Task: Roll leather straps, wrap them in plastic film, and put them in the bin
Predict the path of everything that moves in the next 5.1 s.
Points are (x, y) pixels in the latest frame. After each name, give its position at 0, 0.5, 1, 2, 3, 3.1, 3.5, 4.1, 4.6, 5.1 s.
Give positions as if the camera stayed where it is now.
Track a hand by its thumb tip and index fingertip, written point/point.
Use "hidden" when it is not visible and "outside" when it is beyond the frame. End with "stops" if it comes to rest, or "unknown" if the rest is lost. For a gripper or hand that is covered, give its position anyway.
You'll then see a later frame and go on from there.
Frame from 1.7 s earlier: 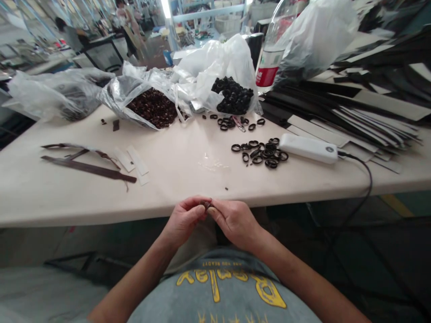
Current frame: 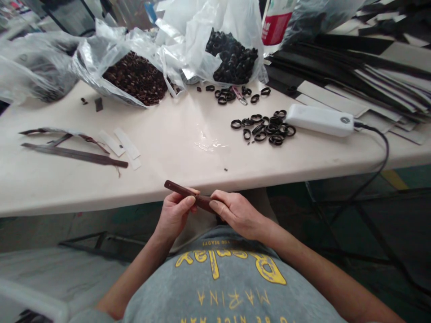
brown leather strap with plastic film: (207, 204) (207, 208) (211, 208) (212, 215) (210, 235) (211, 239) (225, 240) (214, 233) (250, 219) (238, 178)
small brown leather loop: (198, 199) (197, 201) (188, 195) (174, 200) (165, 225) (166, 233) (179, 232) hidden hidden hidden
left hand: (194, 198)/(195, 193) (196, 201)/(196, 196) (185, 196)/(186, 192) (169, 200)/(170, 194) (222, 248)/(217, 238) (223, 252)/(216, 242) unknown
right hand: (209, 204)/(216, 212) (205, 215)/(208, 216) (208, 218)/(210, 214) (214, 223)/(219, 228) (213, 242)/(222, 246) (215, 246)/(228, 251) (227, 244)/(240, 250) (215, 241)/(223, 245) (243, 221)/(255, 229) (230, 168)/(228, 173)

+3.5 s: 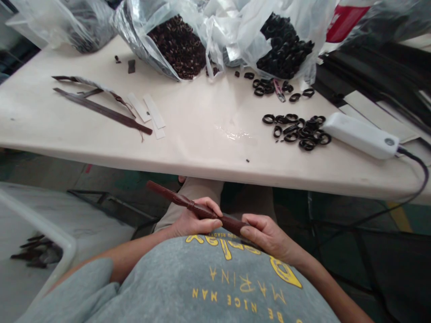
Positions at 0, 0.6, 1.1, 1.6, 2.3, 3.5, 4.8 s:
brown leather strap with plastic film: (233, 224) (224, 216) (261, 212) (271, 168) (309, 126) (258, 207) (240, 186)
right hand: (238, 227)/(245, 237) (224, 223)/(230, 229) (256, 211)/(262, 223) (270, 155)/(257, 162) (359, 82)/(354, 84) (271, 193)/(265, 189) (221, 182)/(219, 184)

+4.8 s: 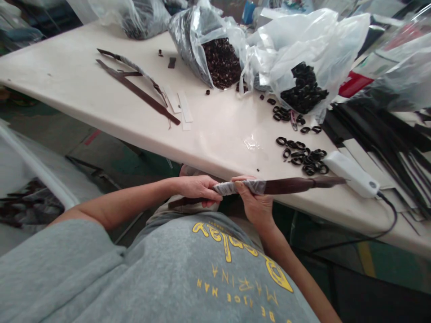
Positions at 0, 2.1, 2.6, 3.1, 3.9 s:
brown leather strap with plastic film: (138, 69) (138, 69) (138, 69) (147, 49) (270, 137)
left hand: (222, 203)/(213, 203) outside (165, 92)/(161, 97) (158, 51)/(158, 64) (245, 214)/(249, 208)

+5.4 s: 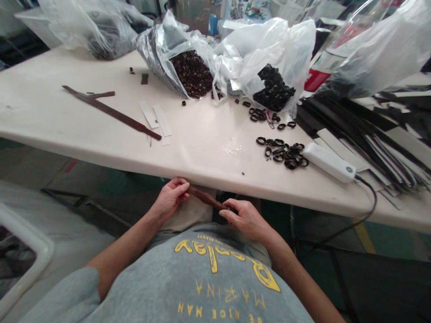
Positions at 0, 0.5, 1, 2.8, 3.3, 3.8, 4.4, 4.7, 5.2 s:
brown leather strap with plastic film: (219, 205) (332, 167) (306, 188) hidden hidden hidden hidden hidden hidden
plain brown leather strap: (112, 112) (112, 112) (112, 112) (112, 112) (115, 113) (126, 118) (209, 184) (220, 195) (214, 194)
left hand: (191, 185)/(185, 186) (230, 222)/(235, 183) (240, 215)/(236, 219) (115, 134)/(115, 123) (141, 130)/(147, 130) (159, 134)/(159, 135) (246, 232)/(251, 231) (213, 205)/(224, 196) (170, 166)/(170, 165)
right hand: (220, 212)/(222, 216) (301, 154)/(286, 146) (323, 165)/(305, 161) (269, 163)/(267, 160) unknown

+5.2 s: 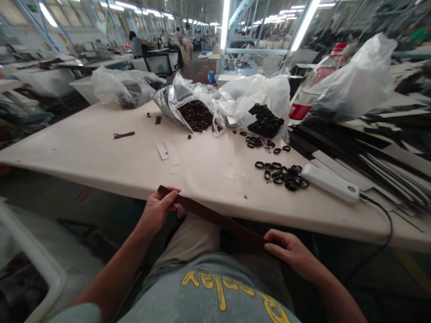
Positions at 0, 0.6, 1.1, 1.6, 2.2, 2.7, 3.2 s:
plain brown leather strap: (219, 219) (230, 220) (232, 225) (241, 219) (305, 192) (310, 192) (314, 193)
left hand: (178, 194)/(178, 192) (221, 218)/(220, 215) (232, 225)/(225, 225) (240, 217)/(236, 218) (238, 196)/(243, 176) (239, 162)/(240, 162) (235, 132)/(236, 133)
right hand: (262, 245)/(266, 250) (235, 225)/(227, 219) (226, 229)/(225, 226) (237, 222)/(238, 228) (298, 188)/(293, 192) (302, 189)/(295, 191) (305, 188)/(296, 192)

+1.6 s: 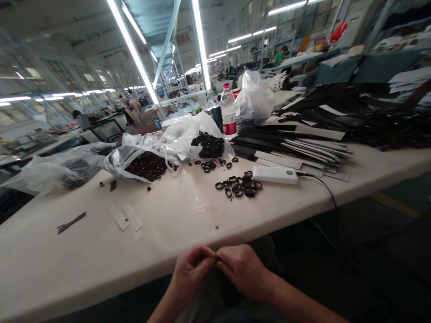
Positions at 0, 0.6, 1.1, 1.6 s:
plain brown leather strap: (216, 257) (260, 192) (261, 192) (265, 191)
left hand: (214, 256)/(213, 257) (211, 226)/(209, 202) (198, 192)/(201, 190) (190, 163)/(192, 163)
right hand: (216, 261)/(223, 266) (253, 192)/(254, 196) (256, 192)/(254, 195) (257, 190)/(255, 195)

